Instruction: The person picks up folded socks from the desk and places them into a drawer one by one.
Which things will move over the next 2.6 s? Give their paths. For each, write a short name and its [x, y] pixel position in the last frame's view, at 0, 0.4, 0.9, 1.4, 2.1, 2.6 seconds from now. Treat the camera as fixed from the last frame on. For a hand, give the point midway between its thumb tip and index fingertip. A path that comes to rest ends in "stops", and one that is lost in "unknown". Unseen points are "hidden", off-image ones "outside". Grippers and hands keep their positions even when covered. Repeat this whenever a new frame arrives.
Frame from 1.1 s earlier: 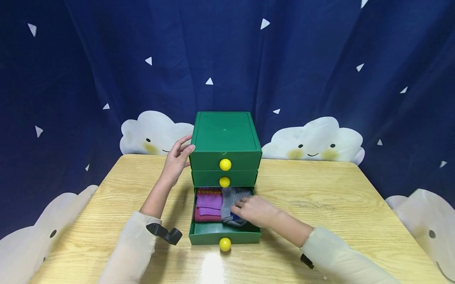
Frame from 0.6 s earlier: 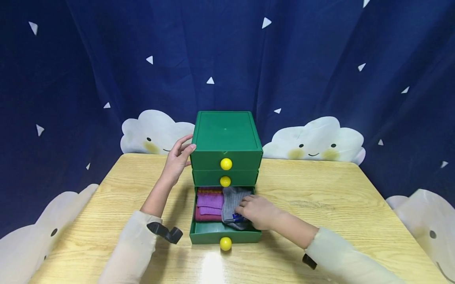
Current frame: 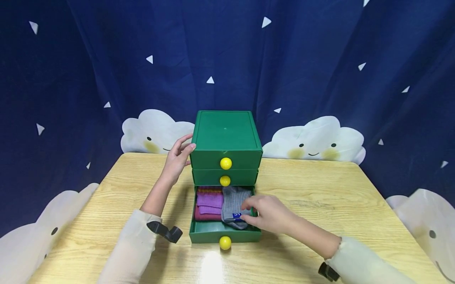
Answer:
green drawer with yellow knob: [225, 228] [225, 228] [225, 228] [224, 211] [224, 192] [224, 192]
left hand: [195, 140] [195, 140] [195, 139] [194, 139] [195, 140] [182, 142]
right hand: [244, 216] [239, 235] [229, 248] [227, 224] [230, 197] [290, 163]

